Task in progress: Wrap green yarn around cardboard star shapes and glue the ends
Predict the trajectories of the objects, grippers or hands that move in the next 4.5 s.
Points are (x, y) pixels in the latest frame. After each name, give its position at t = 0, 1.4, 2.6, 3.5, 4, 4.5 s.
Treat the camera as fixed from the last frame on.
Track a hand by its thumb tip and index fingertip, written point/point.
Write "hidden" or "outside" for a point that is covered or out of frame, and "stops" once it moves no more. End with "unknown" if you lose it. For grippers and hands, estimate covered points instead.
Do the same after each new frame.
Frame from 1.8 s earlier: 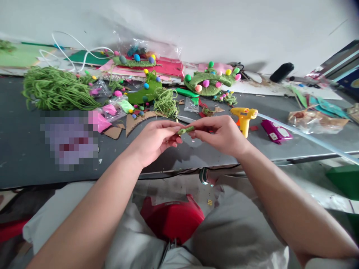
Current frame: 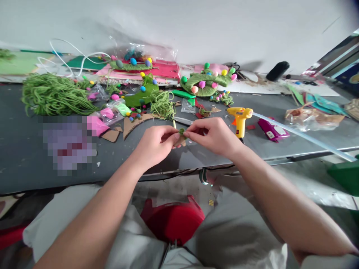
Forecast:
small red cardboard star with green yarn: (182, 136) (183, 139) (181, 141) (182, 135) (182, 134) (171, 124)
yellow hot glue gun: (241, 117) (241, 117) (241, 117) (241, 117) (237, 109) (211, 116)
left hand: (183, 135)/(184, 142) (185, 139)/(187, 135) (181, 136)/(183, 137) (181, 131)/(182, 134) (182, 129)/(181, 131) (167, 118)/(167, 119)
right hand: (186, 134)/(186, 138) (186, 138)/(185, 140) (198, 114)/(198, 116) (242, 131)/(248, 137) (229, 117)/(231, 121) (197, 125)/(199, 133)

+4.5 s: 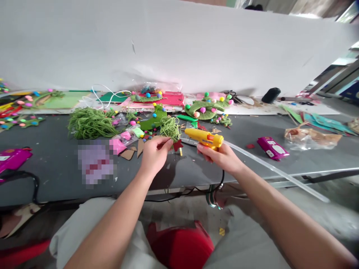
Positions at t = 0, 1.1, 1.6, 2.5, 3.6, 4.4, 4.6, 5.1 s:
yellow hot glue gun: (208, 140) (216, 147) stops
right hand: (197, 147)/(201, 153) (206, 155)/(211, 165) (207, 155)/(211, 166) (206, 154)/(211, 164) (208, 152)/(209, 160) (206, 154)/(211, 165) stops

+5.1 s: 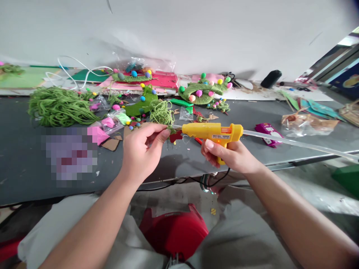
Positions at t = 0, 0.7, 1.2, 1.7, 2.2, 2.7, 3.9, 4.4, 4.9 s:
small red cardboard star with green yarn: (174, 134) (175, 134) (174, 134) (175, 134) (174, 134) (174, 134) (182, 149) (184, 150) (186, 152)
yellow hot glue gun: (217, 134) (218, 134) (218, 134) (218, 134) (219, 134) (221, 131) (245, 123) (244, 124) (244, 126)
left hand: (170, 132)/(170, 130) (170, 131)/(169, 130) (170, 131)/(168, 129) (171, 131)/(169, 129) (170, 131)/(168, 129) (169, 131)/(169, 129) (179, 145)/(181, 148) (179, 147)/(182, 150) (182, 148)/(185, 149)
right hand: (205, 143)/(210, 156) (206, 144)/(211, 158) (207, 143)/(211, 156) (206, 143)/(209, 154) (207, 143)/(209, 154) (209, 139)/(210, 150) (235, 128)/(243, 133) unknown

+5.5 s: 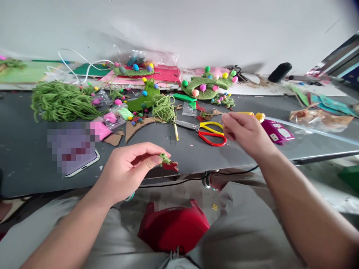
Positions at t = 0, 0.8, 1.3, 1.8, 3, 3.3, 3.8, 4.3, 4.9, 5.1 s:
small red cardboard star with green yarn: (168, 163) (164, 173) (157, 168) (161, 170) (166, 165) stops
left hand: (164, 155)/(168, 157) (158, 166)/(163, 168) (154, 165)/(157, 164) (157, 165)/(161, 164) (165, 165)/(169, 160) stops
right hand: (221, 117)/(229, 135) (174, 166)/(152, 155) (177, 143)/(192, 153) (181, 163)/(159, 135) (164, 164)/(164, 161) (165, 166)/(166, 162) (164, 164)/(165, 161) (164, 165)/(165, 162) stops

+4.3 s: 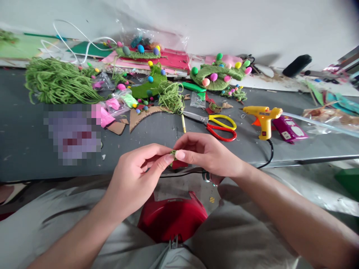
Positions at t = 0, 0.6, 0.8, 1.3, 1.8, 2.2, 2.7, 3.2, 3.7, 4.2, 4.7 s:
left hand: (174, 159)/(178, 153) (175, 158)/(179, 153) (175, 159)/(179, 153) (174, 158)/(178, 153) (175, 159)/(178, 155) (175, 159)/(179, 155) (172, 158)/(177, 159) (174, 158)/(176, 160) (174, 159)/(176, 160) (173, 160)/(176, 161) (174, 161)/(178, 158)

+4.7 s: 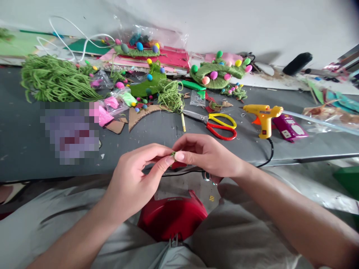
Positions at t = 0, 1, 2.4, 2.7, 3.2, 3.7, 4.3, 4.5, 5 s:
small red cardboard star with green yarn: (176, 160) (185, 136) (189, 133) (189, 133) (190, 133) (188, 129) (185, 123) stops
left hand: (173, 160)/(178, 157) (184, 135)/(187, 136) (186, 133)/(190, 133) (187, 131)/(189, 134) (187, 131)/(189, 133) (187, 127)/(187, 126) (180, 120)/(184, 111) (181, 124)/(186, 113) (183, 128)/(187, 115)
right hand: (175, 159)/(173, 155) (183, 133)/(182, 135) (186, 128)/(186, 132) (188, 126)/(187, 132) (191, 125)/(187, 132) (200, 114)/(195, 125) (189, 123)/(189, 126) (189, 123)/(190, 125) (189, 121)/(191, 124)

